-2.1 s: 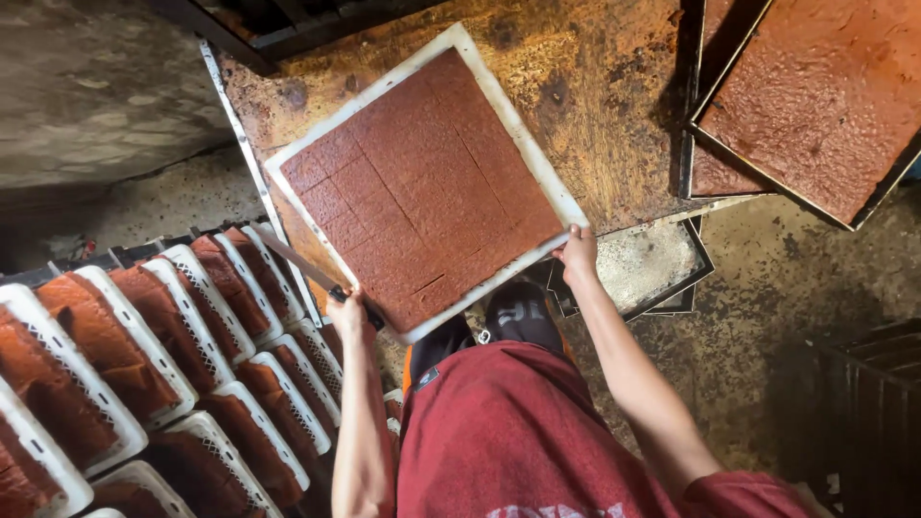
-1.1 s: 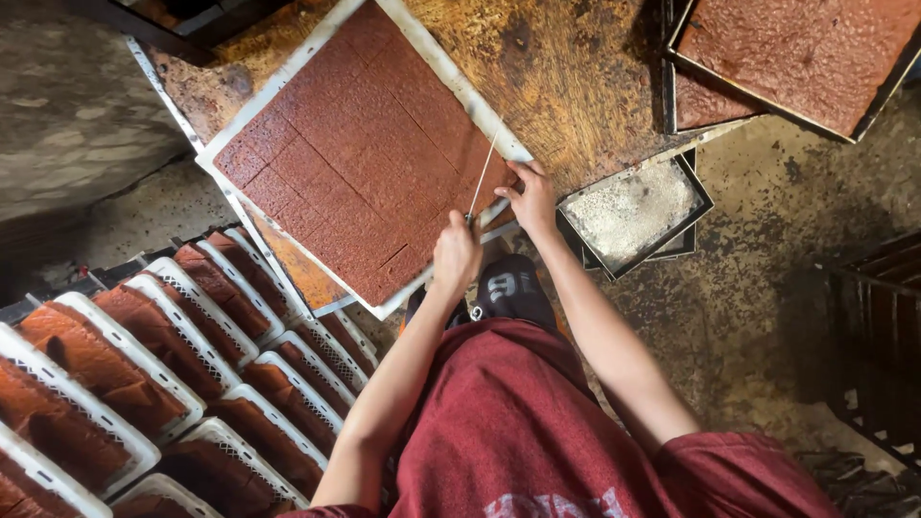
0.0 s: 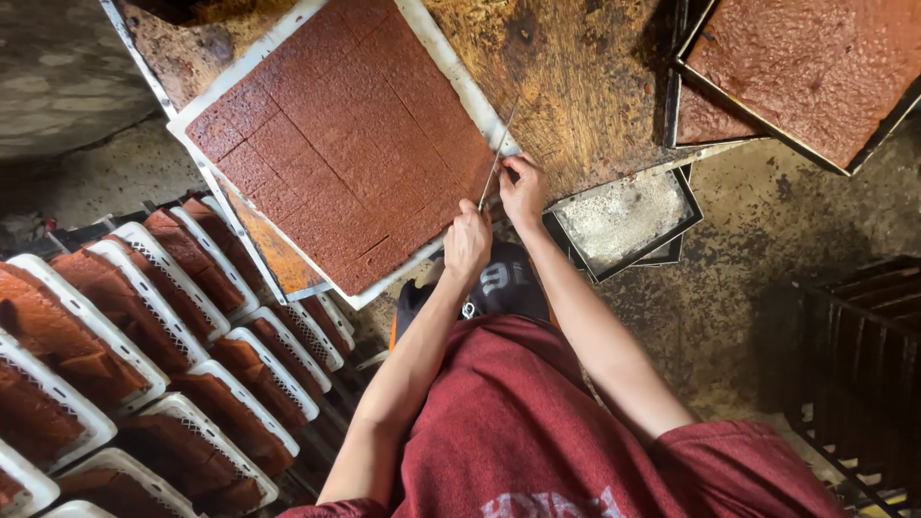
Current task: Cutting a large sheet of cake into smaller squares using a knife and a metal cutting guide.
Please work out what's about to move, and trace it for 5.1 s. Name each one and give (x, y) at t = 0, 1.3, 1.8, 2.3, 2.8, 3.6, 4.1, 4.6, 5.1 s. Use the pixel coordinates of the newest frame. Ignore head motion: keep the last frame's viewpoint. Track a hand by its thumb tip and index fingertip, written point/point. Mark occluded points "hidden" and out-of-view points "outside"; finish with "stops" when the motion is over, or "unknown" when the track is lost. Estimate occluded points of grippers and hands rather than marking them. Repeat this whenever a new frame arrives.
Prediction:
long kitchen knife: (495, 165) (481, 209) (465, 220) (459, 226) (442, 176) (466, 155) (463, 166) (454, 201) (444, 222)
left hand: (485, 209)/(471, 212) (471, 245)/(453, 250) (459, 262)/(447, 269) (443, 273)/(432, 281) (437, 221)/(426, 228) (454, 202)/(440, 201) (455, 215)/(444, 218) (438, 249)/(430, 245) (437, 256)/(427, 265)
right hand: (496, 165)/(496, 165) (493, 165)/(501, 159) (489, 165)/(497, 160) (486, 164)/(496, 159) (492, 168)/(492, 154) (473, 161)/(475, 130) (474, 161)/(472, 123) (470, 160)/(470, 126) (460, 162)/(464, 127)

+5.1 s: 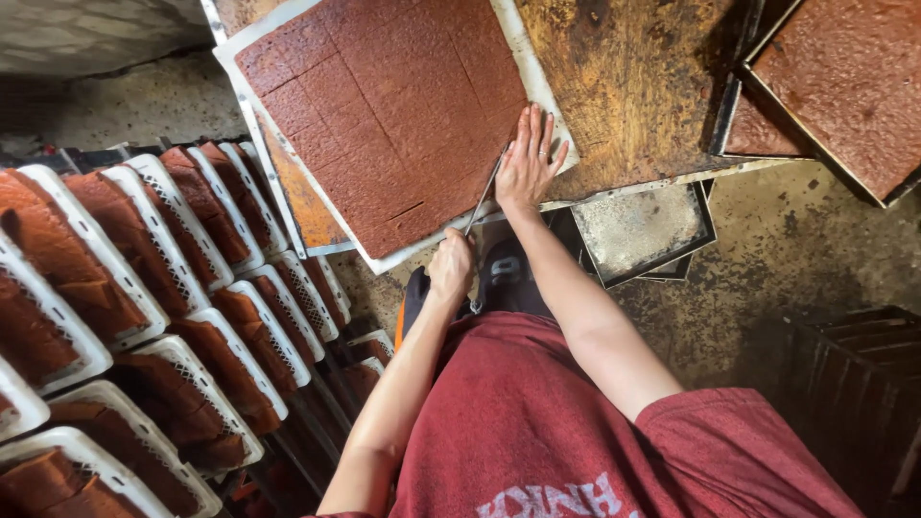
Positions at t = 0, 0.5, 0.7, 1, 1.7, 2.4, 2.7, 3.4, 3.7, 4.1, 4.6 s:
long kitchen knife: (481, 201) (473, 210) (474, 204) (475, 203) (486, 183) (504, 69) (505, 61) (495, 97) (483, 120) (476, 145) (474, 167)
left hand: (468, 235)/(456, 242) (460, 256)/(448, 262) (460, 250)/(447, 254) (460, 249)/(450, 252) (476, 227)/(460, 235) (490, 103)/(485, 105) (494, 96)/(487, 94) (474, 144)/(465, 145) (458, 171)/(454, 171) (451, 191)/(446, 187) (450, 214)/(438, 205)
right hand: (513, 140)/(523, 105) (515, 137)/(526, 100) (515, 135)/(525, 99) (516, 134)/(526, 99) (515, 134)/(525, 105) (510, 99)/(514, 55) (497, 105)/(508, 58) (499, 95)/(511, 58) (500, 97)/(511, 54) (479, 145)/(492, 102) (483, 151)/(496, 111)

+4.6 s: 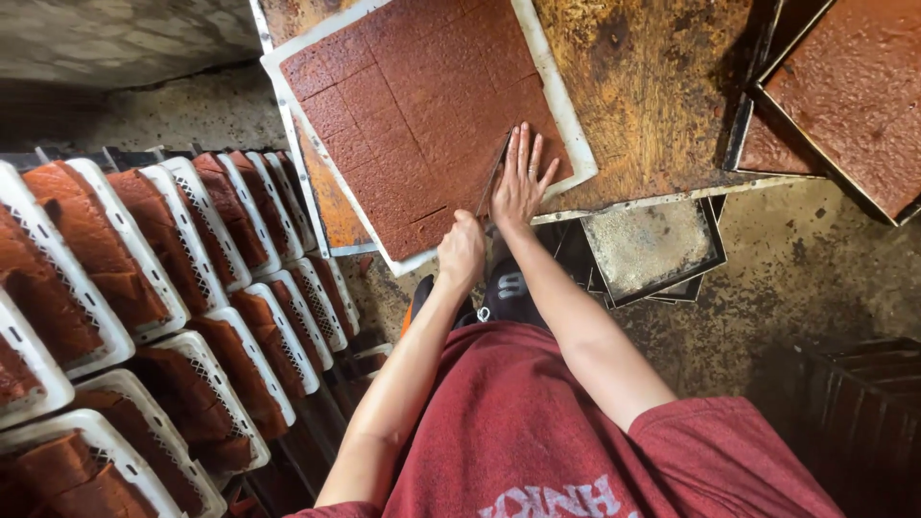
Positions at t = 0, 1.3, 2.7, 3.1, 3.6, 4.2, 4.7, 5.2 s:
long kitchen knife: (491, 180) (467, 227) (454, 252) (357, 243) (345, 226) (372, 219) (516, 42) (521, 35)
left hand: (466, 224)/(455, 215) (442, 271)/(438, 271) (440, 290)/(432, 295) (395, 279)/(376, 280) (390, 255)/(382, 260) (399, 253)/(395, 265) (497, 89)/(497, 88) (506, 91)/(497, 92)
right hand: (501, 164)/(514, 126) (492, 182)/(504, 147) (487, 179)/(499, 143) (439, 242)/(457, 187) (481, 232)/(504, 221) (504, 224)/(494, 235) (524, 72)/(533, 21) (534, 81)/(529, 28)

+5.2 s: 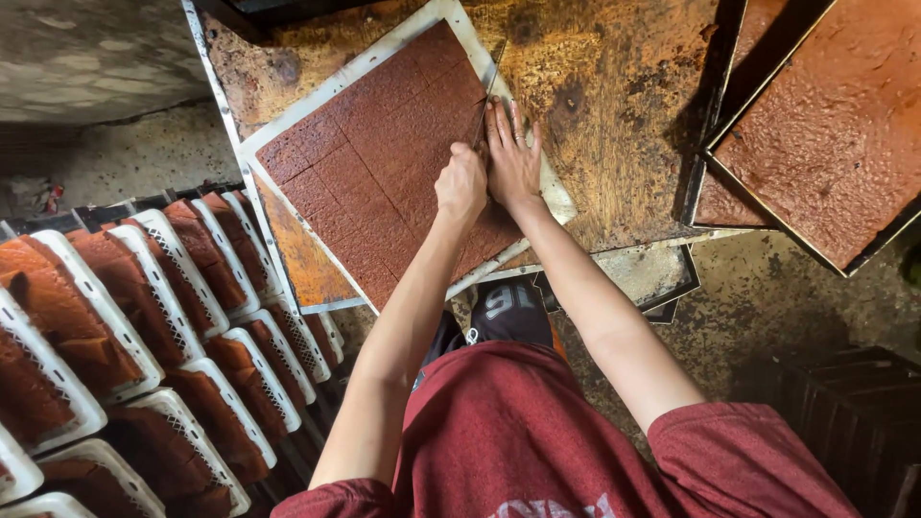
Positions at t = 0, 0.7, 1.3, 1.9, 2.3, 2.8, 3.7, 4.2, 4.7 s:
long kitchen knife: (485, 108) (468, 174) (465, 196) (463, 215) (444, 258) (438, 278) (421, 320) (422, 316) (398, 280)
left hand: (472, 160)/(464, 161) (445, 224)/(441, 222) (446, 243)/(438, 240) (453, 253)/(439, 261) (425, 306)/(422, 302) (416, 321)/(413, 316) (398, 364)/(402, 361) (397, 358)/(399, 352) (402, 327)/(387, 323)
right hand: (498, 152)/(491, 105) (482, 143)/(494, 105) (461, 212)/(472, 176) (460, 238)/(469, 204) (457, 243)/(464, 210) (447, 272)/(449, 239) (434, 276)/(442, 246) stops

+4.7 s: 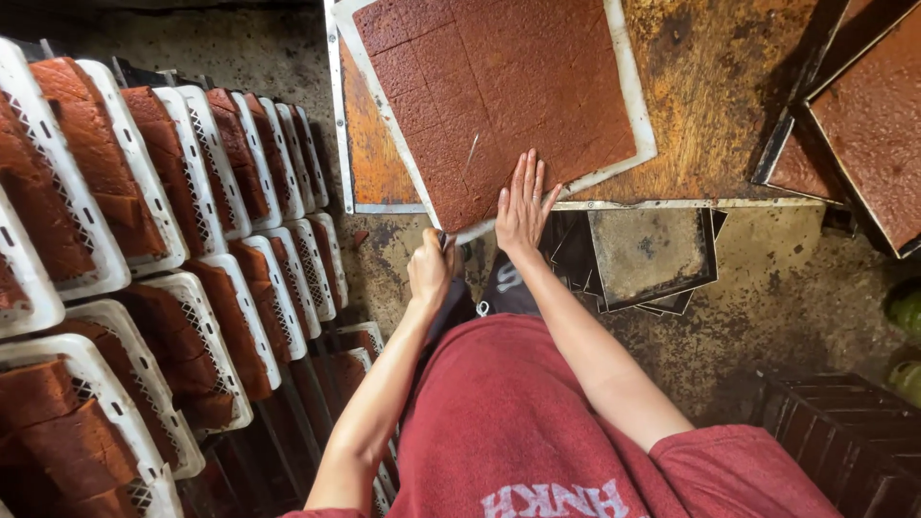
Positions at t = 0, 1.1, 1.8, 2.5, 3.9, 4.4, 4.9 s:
long kitchen knife: (458, 194) outside (560, 20) (541, 71) (492, 165) (479, 191) (463, 221)
left hand: (452, 245)/(437, 239) (553, 29)/(545, 27) (527, 79)/(522, 74) (515, 117)/(509, 119) (467, 203)/(462, 203) (449, 234)/(446, 230) (446, 260)/(435, 264)
right hand: (505, 187)/(522, 154) (585, 22)/outside (576, 10)/outside (551, 121)/(545, 68) (492, 173)/(509, 136) (481, 189)/(496, 153) (482, 191)/(493, 155)

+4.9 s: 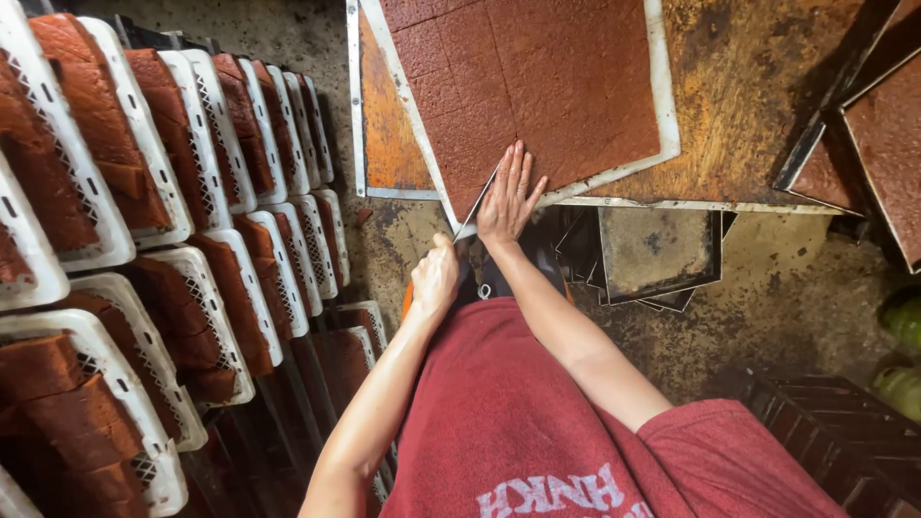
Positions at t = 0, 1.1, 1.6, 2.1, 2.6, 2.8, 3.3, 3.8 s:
long kitchen knife: (473, 211) (461, 228) (470, 211) (507, 27) outside outside outside outside
left hand: (454, 250)/(443, 254) (439, 272)/(427, 271) (453, 246)/(436, 234) (482, 106)/(472, 98) outside outside (570, 0)/outside (572, 5)/outside
right hand: (496, 184)/(511, 148) (493, 182)/(508, 147) (513, 182)/(534, 147) (482, 228)/(483, 185) outside outside outside outside

